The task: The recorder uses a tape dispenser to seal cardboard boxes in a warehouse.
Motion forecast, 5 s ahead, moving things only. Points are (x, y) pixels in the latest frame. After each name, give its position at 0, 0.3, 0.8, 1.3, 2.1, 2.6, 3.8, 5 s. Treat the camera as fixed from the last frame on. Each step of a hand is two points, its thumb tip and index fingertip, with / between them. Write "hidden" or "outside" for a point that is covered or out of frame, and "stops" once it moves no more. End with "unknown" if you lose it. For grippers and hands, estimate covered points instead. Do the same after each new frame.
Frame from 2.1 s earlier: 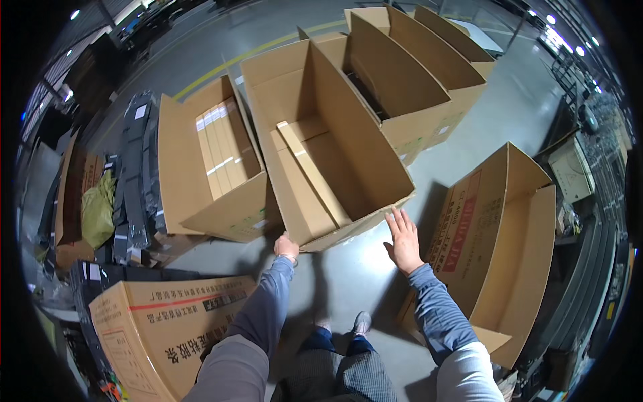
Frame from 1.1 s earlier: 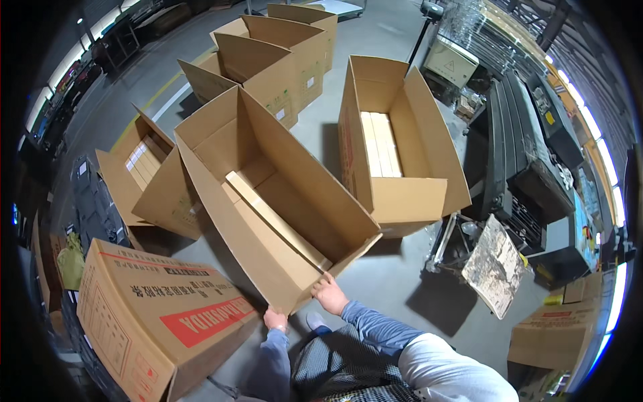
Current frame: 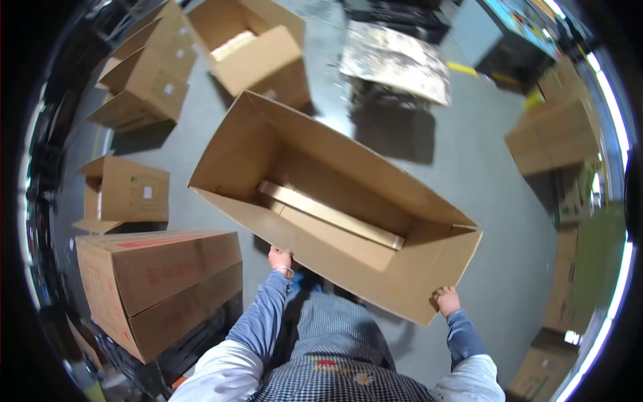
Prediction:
open cardboard box with one long packet: (332, 206) (412, 235) (461, 240) (453, 226) outside stops
open cardboard box with a row of long packets: (251, 50) (251, 50) (251, 50) (251, 50) (251, 50) (244, 51) (224, 152) hidden
left hand: (288, 249)/(282, 241) (371, 266)/(364, 258) (401, 277)/(398, 270) (297, 266)/(294, 262) (238, 106)/(230, 112) (228, 77)/(214, 83) (297, 312)/(293, 317) (406, 253)/(410, 245)
right hand: (437, 301)/(436, 300) (432, 346)/(435, 341) (437, 330)/(440, 326) (408, 312)/(421, 299) (345, 62)/(348, 55) (315, 40)/(322, 39) (304, 226)/(315, 224) (331, 376)/(330, 371)

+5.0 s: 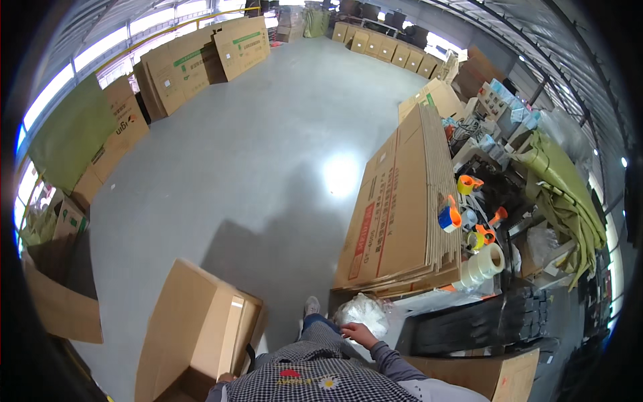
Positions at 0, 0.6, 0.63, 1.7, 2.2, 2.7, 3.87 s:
orange and blue tape dispenser: (449, 215) (449, 215) (449, 215) (449, 220) (423, 186) (392, 188) (409, 179)
long folding cardboard carton with red print: (380, 206) (380, 206) (380, 206) (407, 148) (393, 146) (368, 118) (351, 151)
left hand: (245, 377)/(239, 376) (257, 289)/(251, 294) (256, 285)/(251, 289) (408, 160)/(423, 159) (369, 148)/(367, 150) (369, 99)/(376, 93) (348, 133)/(362, 128)
right hand: (345, 328)/(344, 325) (386, 203)/(389, 198) (389, 198)/(393, 193) (434, 217)/(449, 218) (415, 186)/(423, 185) (385, 182)/(393, 185) (399, 175)/(408, 174)

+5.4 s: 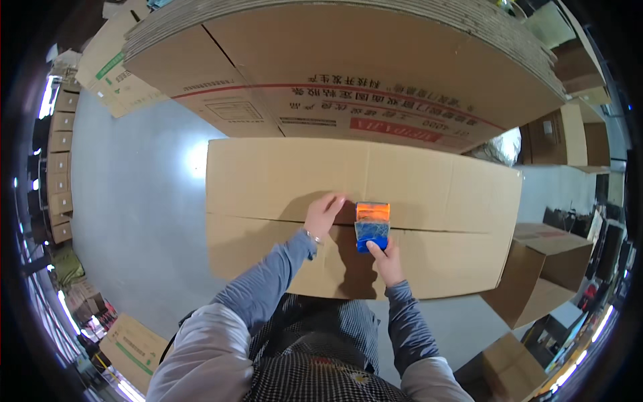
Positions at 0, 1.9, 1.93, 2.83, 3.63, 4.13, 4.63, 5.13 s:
orange and blue tape dispenser: (373, 225) (368, 332) (367, 330) (291, 287) (281, 208) (444, 236) (424, 232) (426, 231)
long folding cardboard carton with red print: (362, 218) (360, 223) (360, 225) (271, 224) (304, 201) (323, 201) (358, 209) (397, 211)
left hand: (346, 200)/(349, 190) (350, 253)/(346, 217) (350, 254)/(347, 218) (253, 266)/(280, 263) (224, 190)/(210, 183) (216, 177)/(217, 185) (379, 207)/(360, 181) (403, 213)/(392, 189)
right hand: (371, 241)/(374, 236) (367, 332)/(368, 330) (365, 331)/(367, 330) (309, 306)/(312, 285) (279, 215)/(291, 207) (437, 245)/(441, 227) (429, 238)/(433, 227) (431, 235)/(439, 226)

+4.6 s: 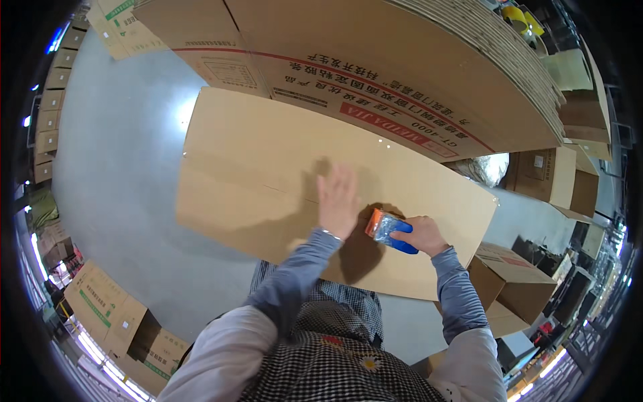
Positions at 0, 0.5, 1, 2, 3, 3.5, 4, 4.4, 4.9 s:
orange and blue tape dispenser: (390, 230) (392, 229) (358, 212) (510, 225) (555, 241) (568, 217) (578, 191) (599, 195) (556, 273)
long folding cardboard carton with red print: (327, 194) (353, 198) (324, 178) (233, 152) stops
empty tape core: hidden hidden hidden (486, 234) (511, 8) outside hidden hidden hidden
full roll of clear tape: hidden (575, 65) (575, 65) (575, 65) (575, 65) (575, 65) (572, 63) (622, 144) (577, 224)
left hand: (349, 196)/(336, 166) (373, 206)/(367, 181) (332, 192)/(325, 170) (479, 227)/(503, 192) (512, 7)/(499, 6) outside (578, 86)/(584, 81) (623, 151)/(625, 141) (582, 227)/(586, 206)
right hand: (393, 237)/(400, 227) (396, 234)/(406, 227) (321, 215)/(329, 207) (493, 247)/(514, 217) (554, 249)/(557, 243) (569, 226)/(570, 224) (576, 203)/(578, 198) (590, 222)/(604, 187) (546, 296)/(566, 252)

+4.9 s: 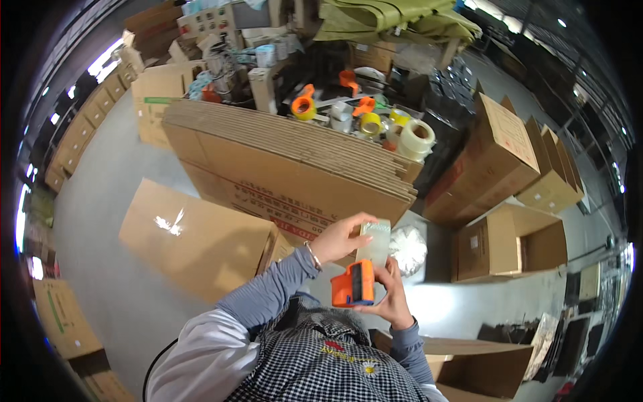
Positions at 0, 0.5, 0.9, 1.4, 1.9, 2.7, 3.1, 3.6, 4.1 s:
orange and blue tape dispenser: (354, 285) (269, 325) (190, 355) (177, 352) (217, 363) (208, 371) (208, 373) (207, 369) (211, 372)
full roll of clear tape: (374, 242) (272, 281) (178, 316) (140, 326) (178, 359) (195, 317) (201, 315) stops
left hand: (371, 239)/(376, 223) (259, 287)/(257, 284) (157, 308)/(162, 307) (113, 317)/(116, 320) (127, 334)/(132, 335) (167, 320)/(166, 313) (174, 319)/(175, 313) (177, 316)/(178, 314) (176, 318)/(182, 320)
right hand: (351, 310)/(365, 267) (276, 347)/(272, 310) (203, 376)/(186, 339) (181, 375)/(172, 321) (229, 364)/(203, 344) (214, 375)/(197, 348) (215, 374)/(197, 351) (218, 372)/(197, 347) (223, 374)/(200, 351)

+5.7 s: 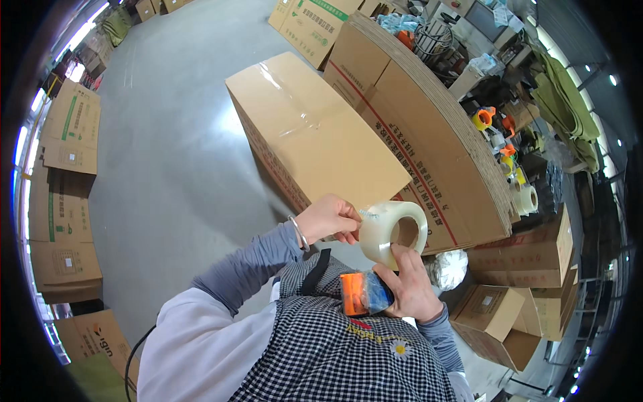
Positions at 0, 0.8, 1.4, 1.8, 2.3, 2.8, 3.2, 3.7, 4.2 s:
orange and blue tape dispenser: (364, 292) (357, 291) (388, 278) (412, 295) (406, 294) (409, 289) (412, 281) (454, 281) (476, 268)
full roll of clear tape: (393, 233) (387, 233) (390, 234) (380, 258) (364, 282) (360, 278) (362, 270) (396, 256) (416, 249)
left hand: (357, 226)/(360, 227) (352, 225)/(351, 228) (326, 208)/(330, 203) (354, 247)/(348, 245) (338, 283)/(335, 277) (328, 289)/(333, 237) (346, 254)/(339, 240) (336, 196)/(339, 208) (369, 277)/(402, 243)
right hand: (381, 300)/(379, 267) (375, 299)/(371, 265) (388, 290)/(392, 256) (418, 297)/(400, 270) (414, 296)/(391, 268) (415, 290)/(392, 267) (423, 282)/(401, 253) (467, 273)/(459, 255) (441, 249)/(454, 230)

